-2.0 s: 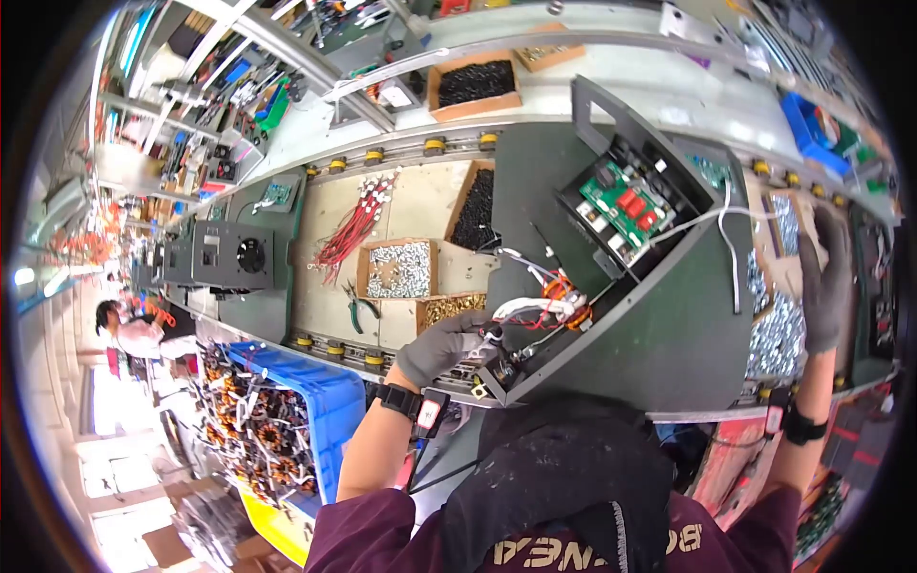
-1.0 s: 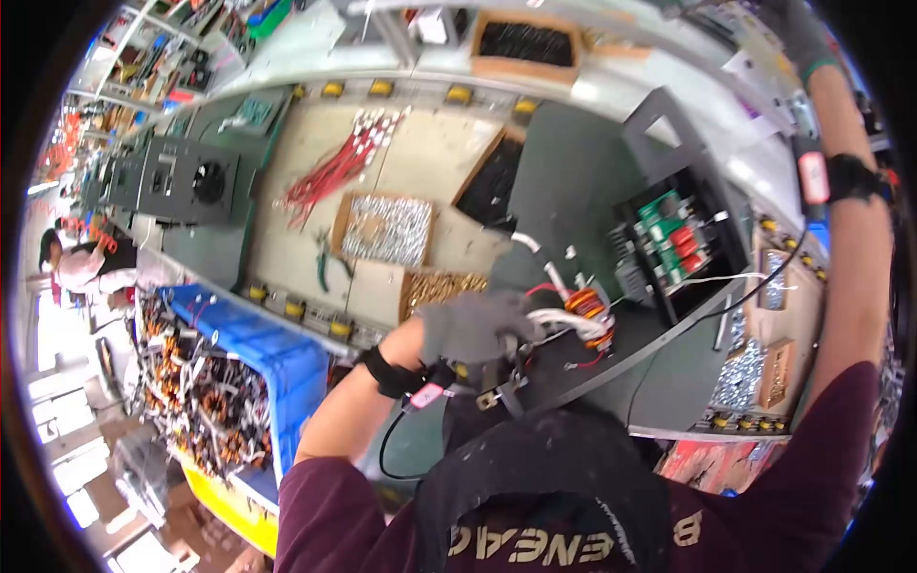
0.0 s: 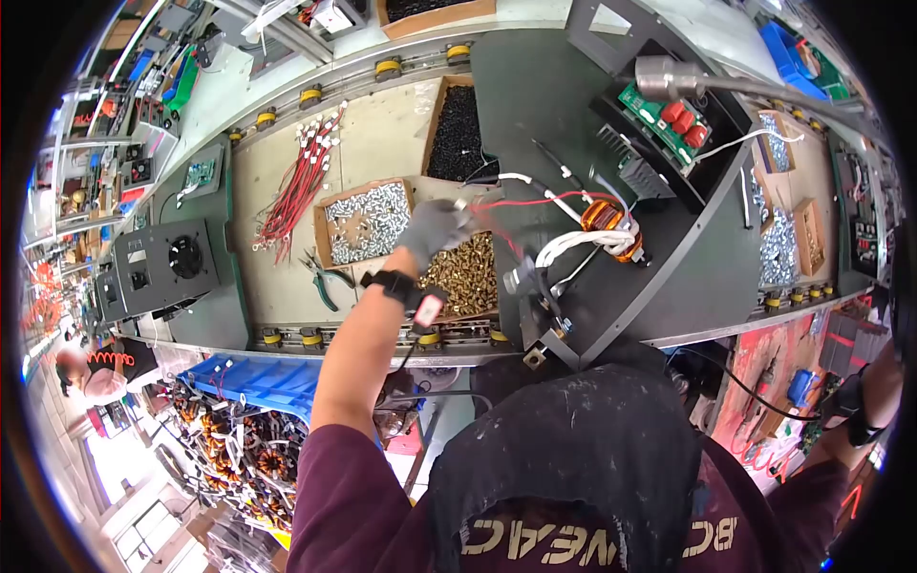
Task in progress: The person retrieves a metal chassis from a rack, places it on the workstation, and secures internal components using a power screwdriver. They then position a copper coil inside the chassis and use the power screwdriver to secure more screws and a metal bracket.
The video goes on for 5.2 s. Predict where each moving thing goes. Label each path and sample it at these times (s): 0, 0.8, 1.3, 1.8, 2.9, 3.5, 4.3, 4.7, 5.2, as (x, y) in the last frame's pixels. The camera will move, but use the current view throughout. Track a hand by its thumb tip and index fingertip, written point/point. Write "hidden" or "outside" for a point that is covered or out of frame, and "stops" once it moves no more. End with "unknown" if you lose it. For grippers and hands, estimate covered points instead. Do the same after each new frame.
dark grey metal chassis with components: (638, 201) (643, 210) (649, 213) (649, 214) (652, 192) (665, 177) (660, 188) (647, 186) (677, 245)
silver long-shaft pneumatic driver: hidden (762, 212) (746, 203) (741, 197) (736, 184) hidden hidden hidden hidden

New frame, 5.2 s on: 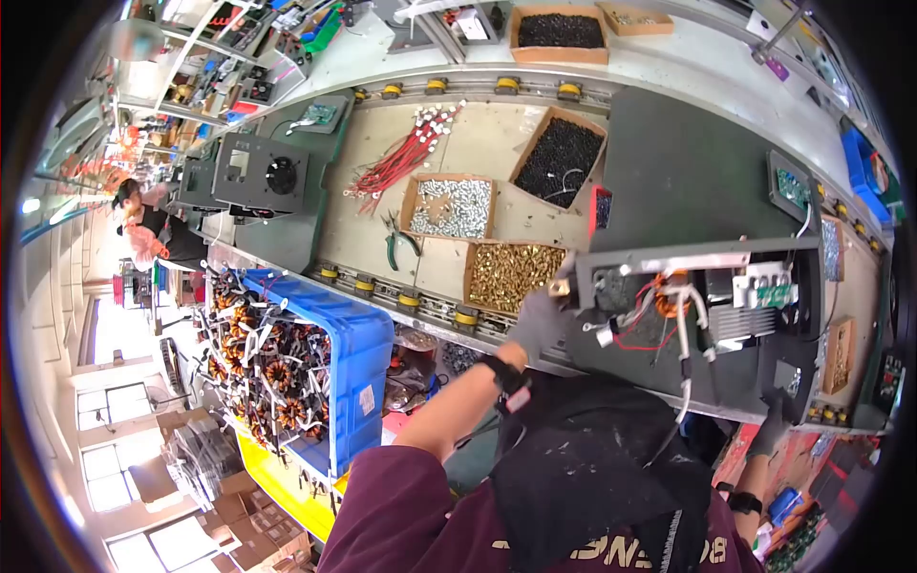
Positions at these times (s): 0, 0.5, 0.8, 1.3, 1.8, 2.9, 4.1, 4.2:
dark grey metal chassis with components: (702, 304) (770, 303) stops
red pneumatic screwdriver: hidden (749, 454) (751, 485) (738, 489) (784, 477) (879, 402) (852, 354) (857, 354)
dark green work pallet: (702, 236) (702, 236) (702, 236) (702, 236) (726, 245) (769, 256) stops
left hand: (577, 310)/(571, 271) (521, 303)/(514, 283) (503, 291)/(506, 288) (499, 288)/(506, 286) (592, 333)/(593, 322) (788, 356)/(777, 363) (802, 316)/(790, 327) (773, 299)/(767, 317)
right hand: (779, 395)/(782, 388) (755, 439)/(758, 433) (749, 474)/(758, 470) (751, 470)/(746, 470) (795, 462)/(796, 466) unknown

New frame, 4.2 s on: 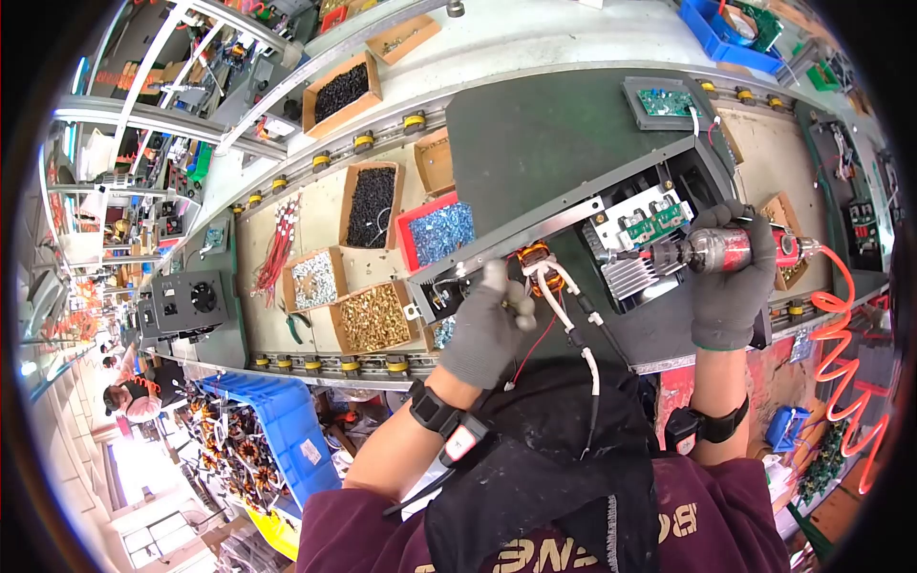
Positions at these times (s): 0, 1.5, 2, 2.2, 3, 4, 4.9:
red pneumatic screwdriver: (728, 249) (657, 202) (714, 291) (738, 333) (760, 404) (744, 317) (746, 200)
left hand: (502, 258)/(529, 275) (506, 309)/(523, 306) (555, 281)/(574, 284) (588, 288)/(605, 299) (640, 294)/(644, 328) (597, 340)/(599, 319) (626, 269)/(613, 268)
right hand: (760, 218)/(742, 207) (595, 205)/(608, 189) (712, 263)/(702, 222) (741, 319)/(731, 267) (752, 402)/(779, 342) (746, 297)/(732, 277) (718, 190)/(712, 160)

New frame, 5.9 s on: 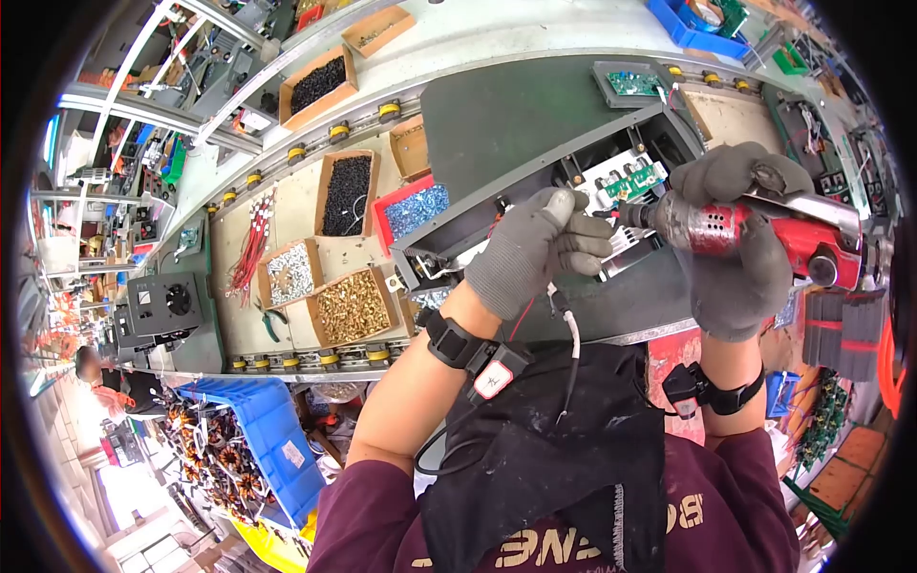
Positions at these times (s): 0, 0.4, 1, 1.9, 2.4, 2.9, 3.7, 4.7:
dark grey metal chassis with components: (559, 193) (559, 193) (559, 193) (559, 193) (559, 193) (559, 193) (559, 193) (552, 218)
red pneumatic screwdriver: (752, 233) (747, 280) (727, 370) (692, 441) (752, 404) (770, 375) (752, 145) (732, 141)
left hand: (567, 193)/(588, 202) (563, 202)/(590, 240) (576, 220)/(611, 236) (572, 346)/(595, 340) (611, 301)/(626, 299) (620, 291)/(637, 286) (626, 219)/(634, 196) (527, 244)/(530, 205)
right hand: (752, 225)/(739, 173) (745, 287)/(731, 197) (723, 377)/(737, 300) (712, 430)/(712, 408) (780, 396)/(777, 360) (803, 363)/(794, 333) (731, 126)/(732, 108) (711, 134)/(708, 100)

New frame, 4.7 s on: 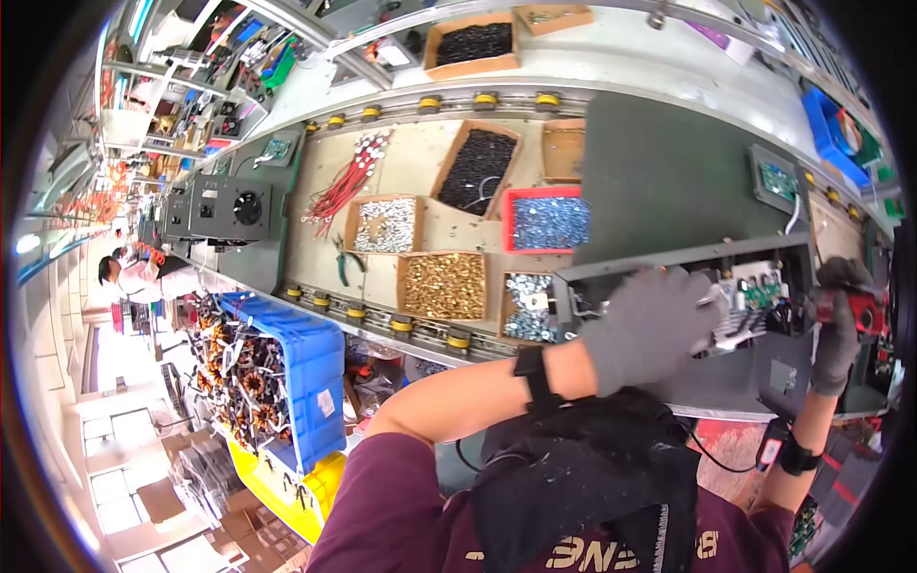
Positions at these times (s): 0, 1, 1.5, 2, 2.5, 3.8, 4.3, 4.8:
red pneumatic screwdriver: (848, 308) (860, 345) (849, 343) (849, 340) (848, 317) (759, 453) (725, 507) (790, 475)
left hand: (692, 335)/(709, 302) (550, 146)/(550, 141) (562, 132)/(555, 127) (543, 130)/(538, 124) (553, 127)/(549, 125) (614, 313)/(579, 340) (622, 354)/(592, 389) (652, 367)/(640, 362)
right hand: (839, 296)/(847, 263) (850, 329)/(855, 307) (842, 338)/(844, 317) (840, 320)/(847, 309) (845, 301)/(848, 291) (779, 520)/(822, 430) (728, 539)/(773, 472) (803, 507)/(829, 454)

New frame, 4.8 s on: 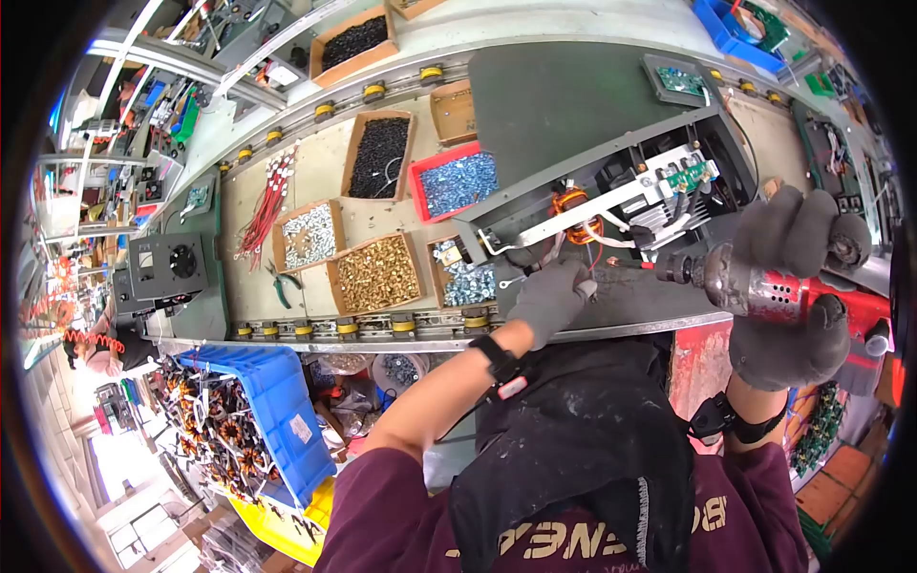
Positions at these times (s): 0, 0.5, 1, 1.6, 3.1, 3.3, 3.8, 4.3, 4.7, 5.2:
red pneumatic screwdriver: (788, 294) (814, 265) (814, 236) (821, 231) (599, 197) (589, 202) (571, 203) (756, 259) (720, 383) hidden
left hand: (596, 283)/(584, 284) (629, 286)/(622, 283) (618, 291)/(612, 278) (296, 432)/(278, 399) (529, 279)/(528, 267) (542, 282)/(534, 273) (544, 284)/(535, 274) (528, 301)/(514, 283) (506, 287)/(474, 274) (491, 290)/(470, 284)
right hand: (830, 321)/(826, 249) (853, 292)/(847, 224) (858, 254)/(844, 203) (859, 242)/(845, 197) (562, 204)/(555, 165) (539, 216)/(532, 177) (521, 224)/(515, 191) (727, 269)/(735, 202) (708, 377)/(722, 362) (677, 147)/(664, 91)

